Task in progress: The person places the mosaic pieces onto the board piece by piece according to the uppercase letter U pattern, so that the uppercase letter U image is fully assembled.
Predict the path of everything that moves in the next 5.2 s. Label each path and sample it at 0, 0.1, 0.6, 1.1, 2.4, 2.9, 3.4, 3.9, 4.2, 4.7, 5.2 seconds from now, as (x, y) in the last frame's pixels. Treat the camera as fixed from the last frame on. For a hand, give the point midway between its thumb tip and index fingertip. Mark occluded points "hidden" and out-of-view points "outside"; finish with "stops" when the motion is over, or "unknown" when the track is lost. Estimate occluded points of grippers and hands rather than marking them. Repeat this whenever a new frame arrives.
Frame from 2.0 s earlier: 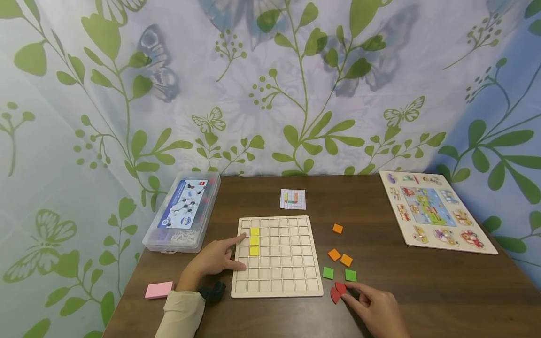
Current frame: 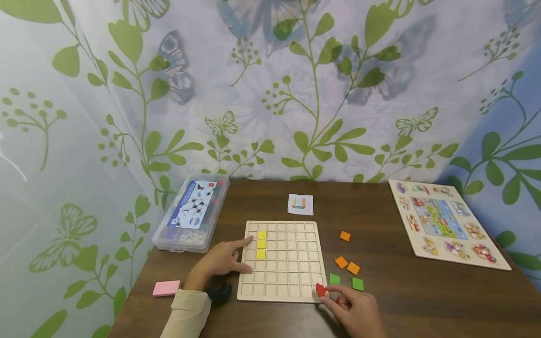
red quarter-circle tile: (320, 290) (317, 291) (293, 293) (274, 286) (262, 265) stops
right hand: (326, 297) (323, 298) (298, 301) (279, 294) (267, 269) (266, 266) (265, 265) (266, 264) (267, 265) (271, 269) (283, 277)

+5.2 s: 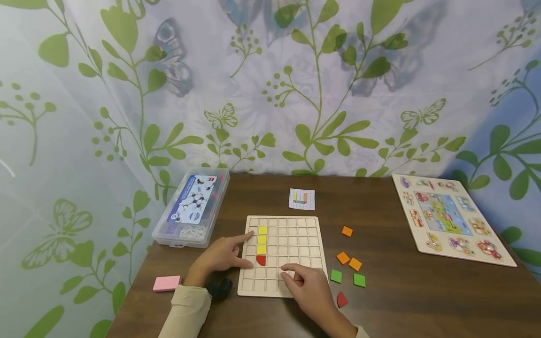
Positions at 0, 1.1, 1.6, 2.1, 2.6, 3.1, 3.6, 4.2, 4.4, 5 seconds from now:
green square tile: (336, 276) (336, 276) (336, 276) (336, 275) (335, 275) (334, 275) (321, 270) (300, 273) (298, 269) (284, 268)
right hand: (284, 274) (339, 278) (342, 279) (343, 279) (342, 279) (341, 279) (326, 275) (308, 276) (304, 273) (290, 271)

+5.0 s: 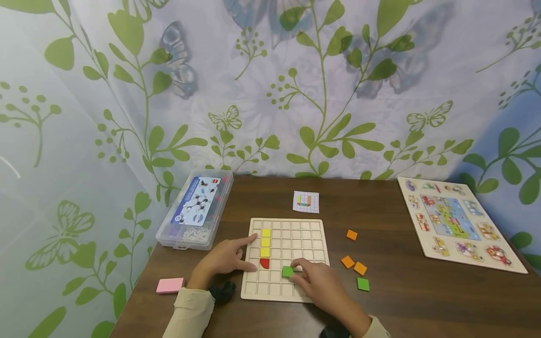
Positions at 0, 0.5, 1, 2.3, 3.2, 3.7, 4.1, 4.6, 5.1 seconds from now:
green square tile: (287, 271) (280, 265) stops
right hand: (294, 274) (286, 267) (282, 266) (286, 273) (333, 284) (364, 287) (374, 286) (370, 287) (370, 288)

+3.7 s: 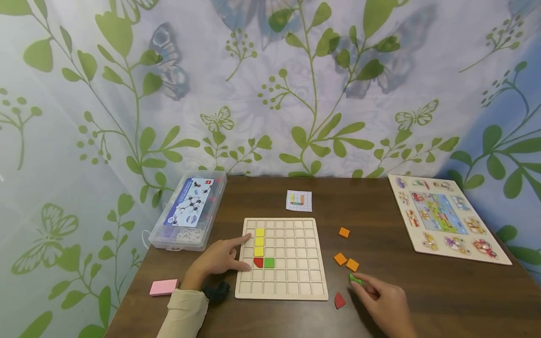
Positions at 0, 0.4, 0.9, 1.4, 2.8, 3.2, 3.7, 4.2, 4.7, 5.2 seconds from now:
green square tile: (354, 279) (355, 279) (355, 279) (354, 280) (351, 281) (351, 281) (350, 278) (334, 273) (314, 270) (302, 265)
right hand: (356, 283) (366, 281) (363, 283) (363, 284) (356, 283) (357, 283) (356, 281) (339, 278) (319, 275) (307, 270)

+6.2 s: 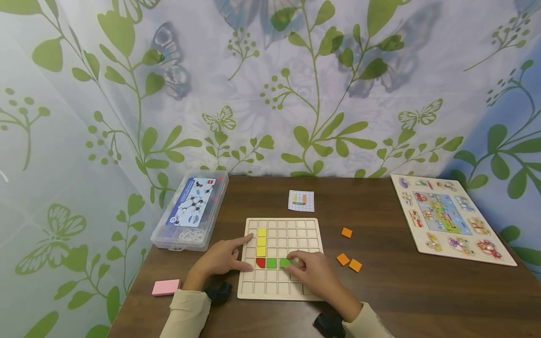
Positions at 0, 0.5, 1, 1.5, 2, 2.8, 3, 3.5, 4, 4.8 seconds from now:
right hand: (289, 266) (287, 265) (289, 265) (299, 265) (333, 272) (348, 292) (346, 293) (341, 297) (341, 302) (345, 294)

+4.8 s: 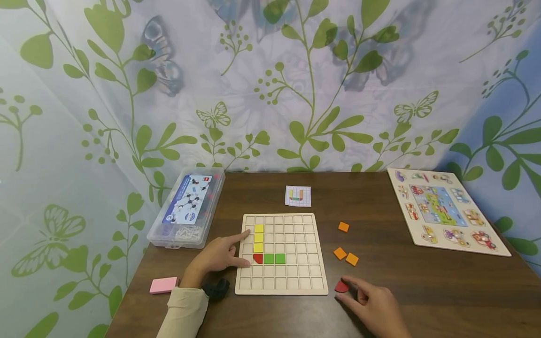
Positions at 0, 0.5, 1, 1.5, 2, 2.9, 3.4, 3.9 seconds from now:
red quarter-circle tile: (341, 287) (341, 287) (340, 286) (337, 280) (330, 276) (310, 271) (301, 266) (292, 260)
right hand: (342, 289) (343, 290) (342, 289) (339, 284) (331, 279) (311, 274) (301, 269) (294, 262)

